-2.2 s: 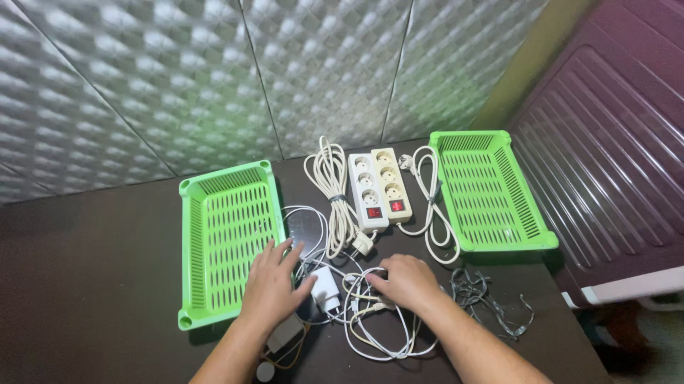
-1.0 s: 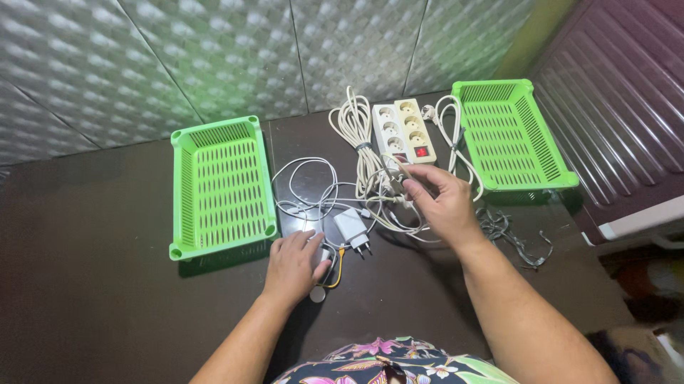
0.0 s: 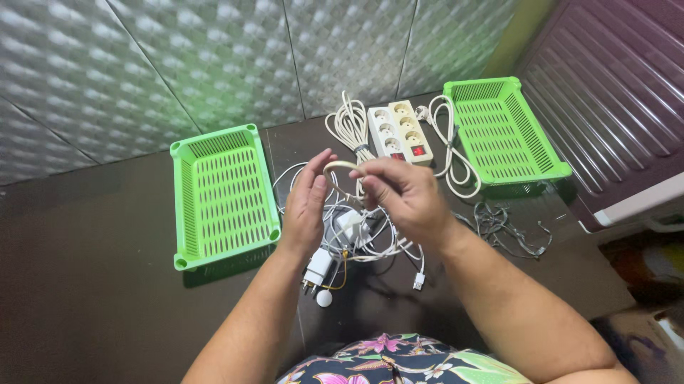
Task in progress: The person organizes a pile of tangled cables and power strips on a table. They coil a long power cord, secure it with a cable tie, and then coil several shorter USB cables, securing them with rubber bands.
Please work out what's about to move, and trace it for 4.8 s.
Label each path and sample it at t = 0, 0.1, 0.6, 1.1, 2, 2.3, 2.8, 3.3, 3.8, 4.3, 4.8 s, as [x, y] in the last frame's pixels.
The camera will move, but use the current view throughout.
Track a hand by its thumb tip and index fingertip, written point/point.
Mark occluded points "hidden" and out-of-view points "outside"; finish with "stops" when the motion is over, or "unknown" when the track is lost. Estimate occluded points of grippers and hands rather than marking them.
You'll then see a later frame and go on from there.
short cream power cord: [344, 176] [335, 183] [290, 165] [293, 170] [342, 103] [306, 196] [235, 199] [359, 236] [355, 220] [331, 215] [311, 216]
white USB cable: [385, 243] [385, 253] [401, 244] [387, 284] stops
left hand: [326, 180]/[331, 161] [326, 184]/[342, 175] [110, 169]/[151, 198] [174, 181]/[213, 174] [283, 170]/[307, 178] [242, 152]/[269, 155] [182, 156]/[218, 154] [349, 259]/[360, 272] [337, 246]/[341, 262] [325, 219]/[342, 226] [298, 202]/[311, 208]
right hand: [368, 180]/[357, 174] [354, 192]/[345, 187] [397, 186]/[392, 196] [384, 204]/[382, 169] [397, 151]/[379, 166] [352, 231]/[355, 243] [351, 260]/[348, 261] [371, 195]/[375, 186] [394, 163]/[394, 152] [346, 226]/[349, 247] [352, 239]/[337, 218]

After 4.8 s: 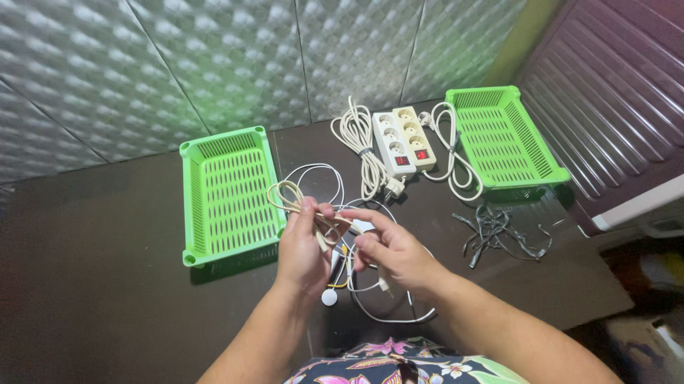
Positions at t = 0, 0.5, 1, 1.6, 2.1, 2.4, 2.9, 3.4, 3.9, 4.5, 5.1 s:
short cream power cord: [315, 217] [350, 233] [340, 228] [330, 217] [415, 156] [387, 164] [347, 148] [334, 153] [298, 196] [300, 200] [295, 198]
left hand: [303, 203]/[316, 209] [346, 229]/[358, 240] [329, 221]/[353, 215] [314, 213]/[343, 204] [335, 239]/[342, 230] [372, 261]/[382, 239] [306, 167]/[323, 186] [284, 176]/[303, 189] [204, 144]/[220, 167] [208, 160]/[219, 174] [212, 172]/[220, 153]
right hand: [357, 240]/[341, 219] [378, 257]/[378, 229] [403, 203]/[402, 179] [390, 231]/[384, 236] [487, 149]/[464, 157] [435, 165]/[409, 171] [349, 231]/[344, 205] [364, 230]/[342, 203] [378, 247]/[348, 236] [392, 226]/[380, 231] [371, 227]/[359, 211]

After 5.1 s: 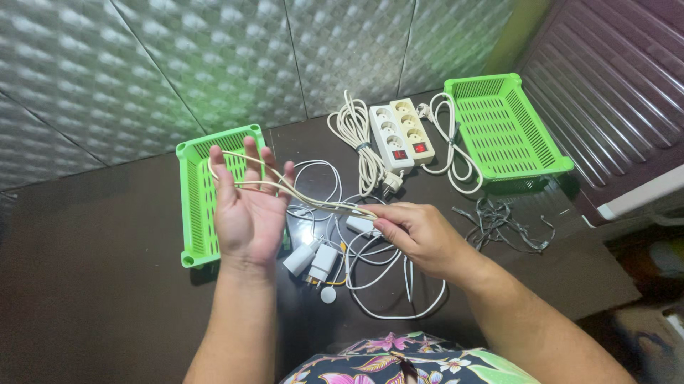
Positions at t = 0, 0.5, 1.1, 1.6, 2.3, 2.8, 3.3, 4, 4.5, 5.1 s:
short cream power cord: [299, 195] [297, 204] [375, 247] [385, 236] [370, 260] [348, 237] [319, 232] [332, 238] [396, 211] [370, 227]
gray cable tie: hidden hidden hidden hidden hidden [469, 212] [461, 211] [511, 166] [439, 173] [413, 198]
left hand: [216, 172]/[223, 152] [273, 174]/[286, 174] [388, 280]/[386, 268] [385, 258]/[381, 286] [361, 276]/[353, 276] [342, 230]/[362, 223] [321, 229]/[331, 241] [331, 235]/[341, 249] [409, 221]/[413, 224] [374, 238]/[376, 243]
right hand: [377, 224]/[364, 208] [371, 239]/[356, 224] [389, 267]/[386, 251] [386, 246]/[359, 204] [382, 252]/[369, 247] [372, 239]/[362, 231] [462, 214]/[467, 204] [515, 161]/[509, 160] [435, 182]/[430, 179] [422, 206]/[416, 198]

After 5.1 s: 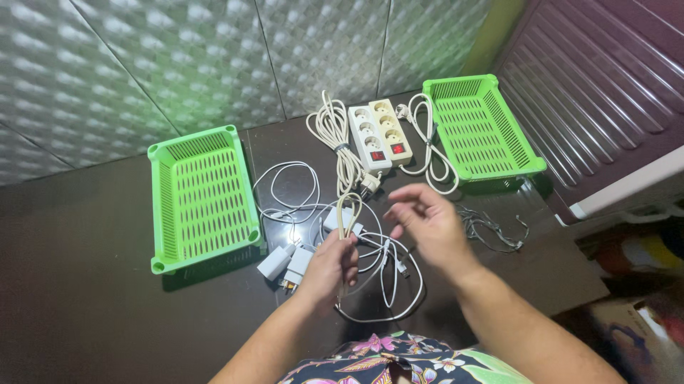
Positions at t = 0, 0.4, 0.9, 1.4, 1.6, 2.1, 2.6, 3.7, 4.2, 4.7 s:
short cream power cord: [346, 229] [365, 227] [354, 226] [344, 229] [347, 233] [357, 256] [347, 239] [371, 271] [345, 286] [357, 292]
gray cable tie: [385, 200] [368, 217] [347, 238] [337, 236] [335, 237] [347, 241] [334, 237] [349, 241] [351, 246] [340, 263]
left hand: [350, 240]/[353, 245] [349, 236]/[365, 252] [337, 230]/[361, 230] [327, 232]/[345, 239] [330, 230]/[345, 241] [350, 244]/[346, 243] [331, 236]/[335, 233] [344, 260]/[355, 252] [339, 253]/[338, 241] [344, 271]/[347, 259]
right hand: [396, 208]/[391, 200] [359, 237]/[360, 232] [354, 241]/[355, 234] [362, 243]/[362, 238] [364, 243]/[362, 241] [351, 237]/[355, 229] [353, 242]/[351, 243] [361, 240]/[356, 229] [358, 245]/[357, 234] [345, 257]/[331, 245]

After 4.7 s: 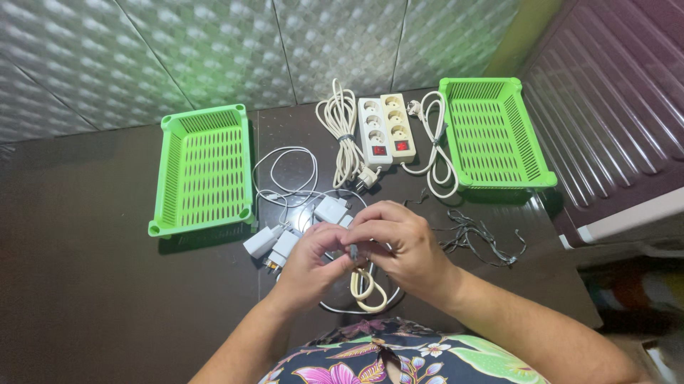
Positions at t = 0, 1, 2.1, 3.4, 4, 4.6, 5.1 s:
short cream power cord: [366, 283] [359, 266] [363, 275] [357, 219] [295, 157] [287, 125] [293, 122]
white USB cable: [361, 288] [361, 288] [361, 288] [361, 288] [350, 259] [347, 251] [354, 245]
gray cable tie: [354, 251] [346, 250] [349, 255] [350, 224] [292, 152] [277, 123] [285, 117]
left hand: [355, 261]/[359, 249] [349, 257]/[341, 252] [353, 258]/[353, 241] [351, 236]/[360, 244] [291, 176]/[289, 161] [295, 141]/[277, 137] [324, 184]/[290, 148]
right hand: [358, 247]/[346, 233] [368, 260]/[360, 255] [365, 259]/[357, 257] [369, 228]/[365, 208] [363, 229]/[354, 222] [372, 239]/[364, 236] [376, 242]/[368, 238]

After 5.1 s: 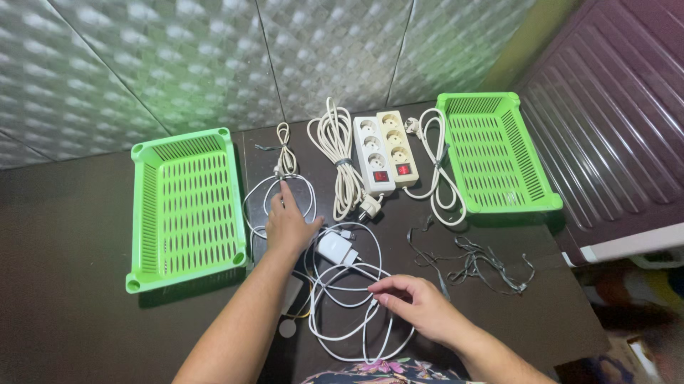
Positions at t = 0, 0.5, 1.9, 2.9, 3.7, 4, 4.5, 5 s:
white USB cable: [358, 311] [366, 332] [405, 262] [421, 306] stops
short orange USB cable: [308, 304] [308, 304] [308, 304] [340, 280] [375, 323] [375, 311] [354, 313] [349, 314]
gray cable tie: hidden hidden hidden hidden hidden [491, 280] [477, 266] [503, 261]
white charger with looped cable: hidden [264, 286] [267, 303] stops
left hand: [320, 222]/[281, 184] [307, 248]/[303, 245] [269, 282]/[257, 258] [318, 285]/[321, 280] [369, 313]/[364, 295] [363, 305]/[378, 327] [345, 307]/[347, 337] [341, 307]/[343, 339]
right hand: [381, 299]/[371, 291] [397, 322]/[387, 310] [451, 254]/[453, 243] [396, 311]/[402, 277] [384, 319]/[376, 307] [392, 306]/[387, 300] [468, 268]/[472, 264] [508, 240]/[503, 233]

